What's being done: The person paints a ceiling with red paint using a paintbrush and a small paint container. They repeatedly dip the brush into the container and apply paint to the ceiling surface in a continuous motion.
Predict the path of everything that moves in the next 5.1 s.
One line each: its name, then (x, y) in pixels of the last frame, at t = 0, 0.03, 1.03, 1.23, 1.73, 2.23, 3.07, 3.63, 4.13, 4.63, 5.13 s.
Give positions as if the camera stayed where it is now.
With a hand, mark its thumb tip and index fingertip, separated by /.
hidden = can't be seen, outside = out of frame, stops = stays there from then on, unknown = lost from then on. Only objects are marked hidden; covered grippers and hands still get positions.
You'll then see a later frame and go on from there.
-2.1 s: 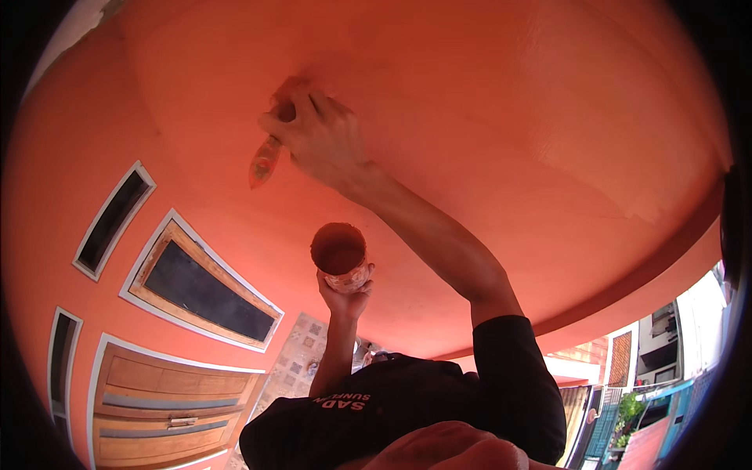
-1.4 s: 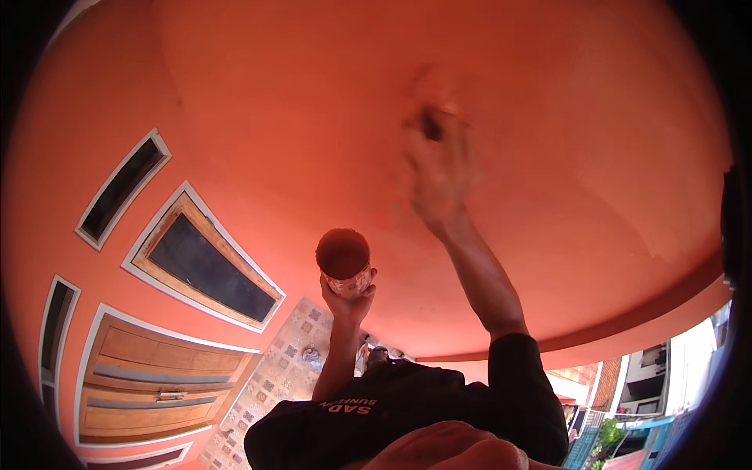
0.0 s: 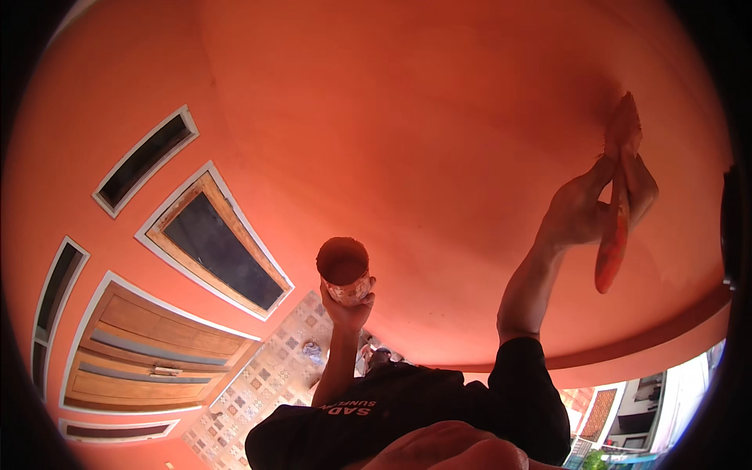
paint-covered flat paintbrush: (619, 182) (609, 174) (454, 139) (324, 115) (642, 296) (628, 239) (669, 316) (645, 293) (661, 282) (706, 312) (699, 304)
small plastic paint container: (345, 270) (345, 270) (347, 259) (349, 261) (365, 254) (412, 253) (468, 270) (472, 275) (471, 284) (467, 286) (480, 288)
left hand: (323, 275)/(350, 259) (322, 275)/(349, 259) (325, 264)/(352, 248) (325, 266)/(355, 251) (344, 254)/(374, 244) (392, 248)/(429, 249) (457, 255)/(484, 271) (458, 261)/(487, 275) (455, 272)/(483, 281) (449, 274)/(479, 284) (462, 268)/(493, 280)
right hand: (578, 122)/(586, 118) (577, 124)/(584, 121) (441, 139)/(446, 119) (336, 117)/(323, 105) (652, 274)/(651, 280) (616, 218)/(622, 215) (649, 286)/(659, 285) (637, 277)/(643, 277) (665, 272)/(669, 268) (708, 290)/(711, 289) (700, 292)/(705, 294)

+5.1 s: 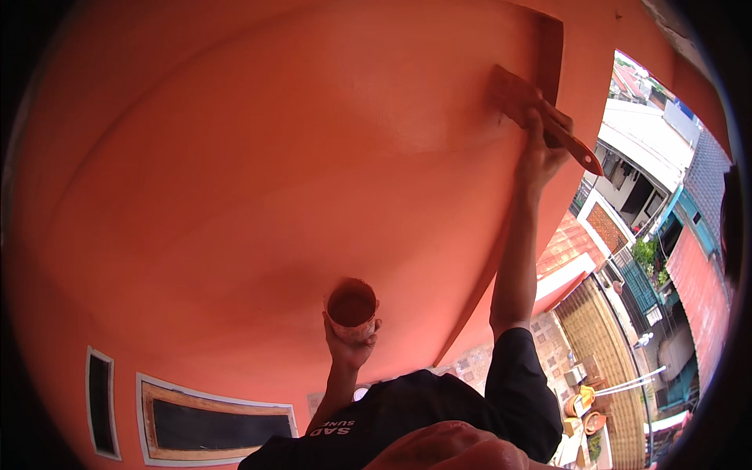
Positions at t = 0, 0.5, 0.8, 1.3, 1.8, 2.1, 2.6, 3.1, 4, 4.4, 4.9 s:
paint-covered flat paintbrush: (543, 115) (388, 246) (543, 179) (407, 287) (389, 316) (384, 316) (354, 339) (362, 331) (373, 306) (384, 297) (397, 272)
small plastic paint container: (351, 310) (363, 308) (358, 322) (364, 334) (371, 345) (369, 343) (360, 348) (359, 341) (357, 330) (360, 335) (365, 332)
left hand: (322, 311)/(356, 294) (323, 313)/(359, 299) (318, 329)/(352, 311) (326, 340)/(352, 329) (333, 343)/(359, 329) (334, 341)/(360, 326) (323, 345)/(351, 326) (325, 342)/(353, 325) (321, 340)/(345, 326) (324, 341)/(344, 327) (327, 339)/(345, 325)
right hand: (531, 107)/(540, 100) (389, 231)/(381, 231) (531, 166)/(545, 164) (413, 285)/(414, 272) (387, 318)/(386, 317) (379, 320)/(377, 319) (353, 347)/(348, 341) (359, 335)/(346, 330) (364, 307)/(369, 306) (382, 297)/(384, 300) (393, 272)/(394, 272)

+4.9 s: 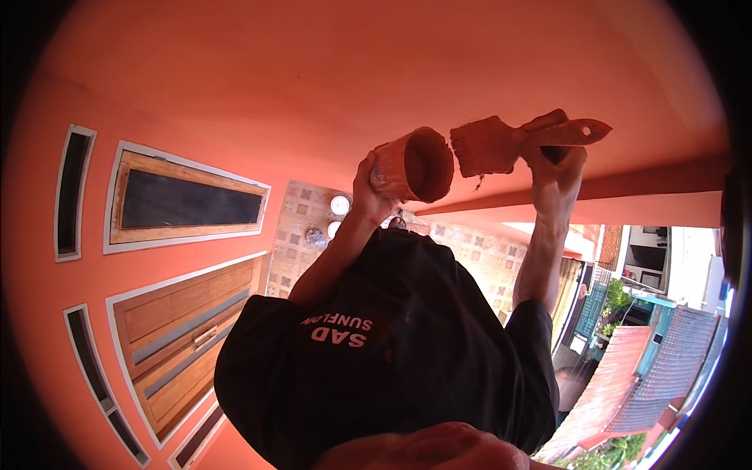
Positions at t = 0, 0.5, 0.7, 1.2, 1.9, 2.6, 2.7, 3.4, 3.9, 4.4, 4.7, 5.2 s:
paint-covered flat paintbrush: (524, 141) (500, 136) (520, 130) (487, 169) (520, 147) (532, 116) (564, 98) (658, 174) (392, 38) (666, 186) (573, 101) (661, 169)
small plastic paint container: (412, 166) (409, 160) (407, 155) (401, 152) (409, 148) (386, 130) (374, 130) (325, 113) (334, 107) (365, 115) (384, 111) (383, 114)
left hand: (366, 150)/(394, 144) (360, 146)/(396, 140) (360, 145)/(393, 141) (357, 142)/(389, 141) (361, 138)/(393, 135) (338, 123)/(374, 119) (328, 125)/(362, 119) (292, 115)/(334, 102) (307, 107)/(350, 99) (338, 108)/(384, 107) (360, 100)/(405, 107) (366, 103)/(406, 109)
right hand: (519, 136)/(522, 138) (495, 134)/(499, 138) (514, 138)/(525, 128) (491, 182)/(498, 178) (541, 147)/(541, 144) (541, 122)/(545, 104) (569, 104)/(579, 83) (663, 156)/(672, 163) (393, 28)/(384, 6) (674, 172)/(683, 174) (557, 81)/(572, 67) (668, 158)/(680, 161)

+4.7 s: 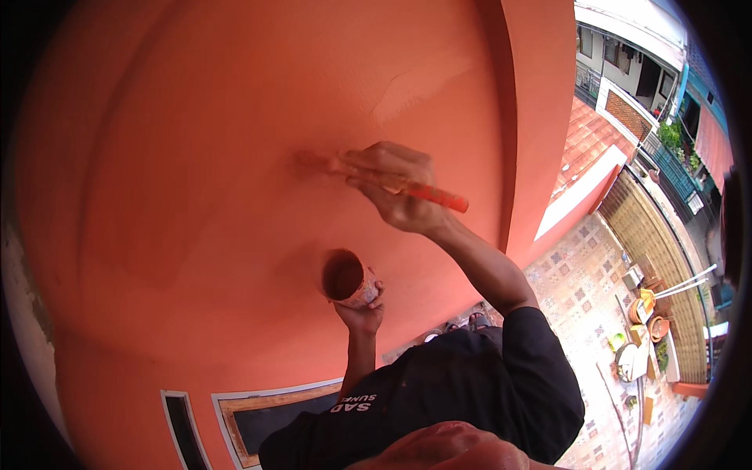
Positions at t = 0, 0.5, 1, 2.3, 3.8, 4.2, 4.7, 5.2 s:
paint-covered flat paintbrush: (376, 179) (487, 87) (448, 102) (324, 219) (399, 167) (197, 323) (347, 198) (197, 332)
small plastic paint container: (349, 278) (349, 281) (356, 283) (329, 317) (317, 350) (313, 349) (322, 360) (321, 376)
left hand: (330, 285)/(358, 265) (335, 284)/(359, 265) (339, 285)/(364, 266) (318, 329)/(332, 307) (309, 364)/(313, 337) (307, 360)/(313, 333) (315, 377)/(315, 349) (317, 389)/(311, 364)
right hand: (358, 184)/(346, 172) (481, 72)/(480, 59) (440, 81)/(442, 65) (320, 209)/(306, 197) (365, 144)/(383, 119) (205, 320)/(188, 316) (309, 190)/(324, 179) (204, 326)/(190, 330)

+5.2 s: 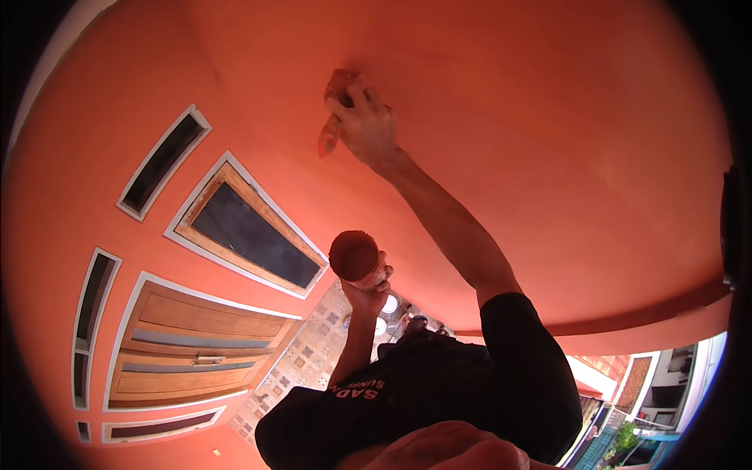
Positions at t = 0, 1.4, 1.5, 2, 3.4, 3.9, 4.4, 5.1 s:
paint-covered flat paintbrush: (335, 112) (616, 209) (625, 246) (590, 246) hidden hidden hidden (495, 193)
small plastic paint container: (358, 260) (367, 258) (377, 247) (415, 240) (417, 225) (411, 221) (430, 210) (433, 204)
left hand: (341, 264)/(364, 243) (349, 261)/(376, 246) (358, 249)/(386, 236) (391, 231)/(422, 223) (409, 226)/(436, 213) (410, 228)/(434, 213) (414, 220)/(442, 208) (409, 211)/(432, 202)
right hand: (347, 115)/(333, 103) (613, 191)/(632, 192) (625, 238)/(639, 243) (594, 247)/(605, 239) unknown

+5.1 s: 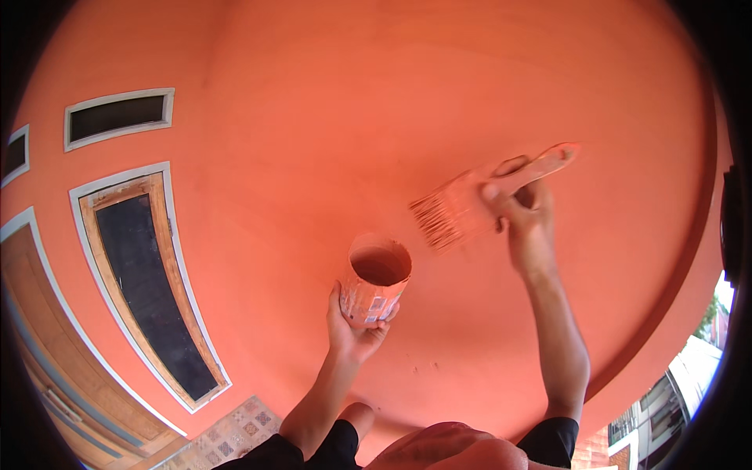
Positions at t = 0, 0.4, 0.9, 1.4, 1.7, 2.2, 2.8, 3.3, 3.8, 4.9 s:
paint-covered flat paintbrush: (489, 194) (433, 227) (422, 247) (407, 264) (413, 267) (404, 274) (400, 281) (391, 285) (375, 295) (400, 266)
small plastic paint container: (375, 280) (375, 291) (376, 300) (373, 307) (377, 309) (381, 309) (378, 309) (371, 315) (366, 313) (367, 303)
left hand: (335, 281)/(374, 277) (337, 287)/(374, 284) (338, 296)/(372, 292) (330, 299)/(356, 298) (336, 301)/(360, 299) (341, 304)/(367, 299) (337, 305)/(366, 300) (331, 306)/(364, 294) (326, 308)/(359, 296) (330, 305)/(352, 302)
right hand: (496, 189)/(506, 176) (427, 227)/(437, 215) (411, 251)/(422, 241) (396, 270)/(403, 268) (405, 274)/(411, 274) (395, 288)/(400, 284) (395, 293)/(398, 279) (383, 302)/(384, 289) (378, 305)/(379, 294) (391, 267)/(396, 265)

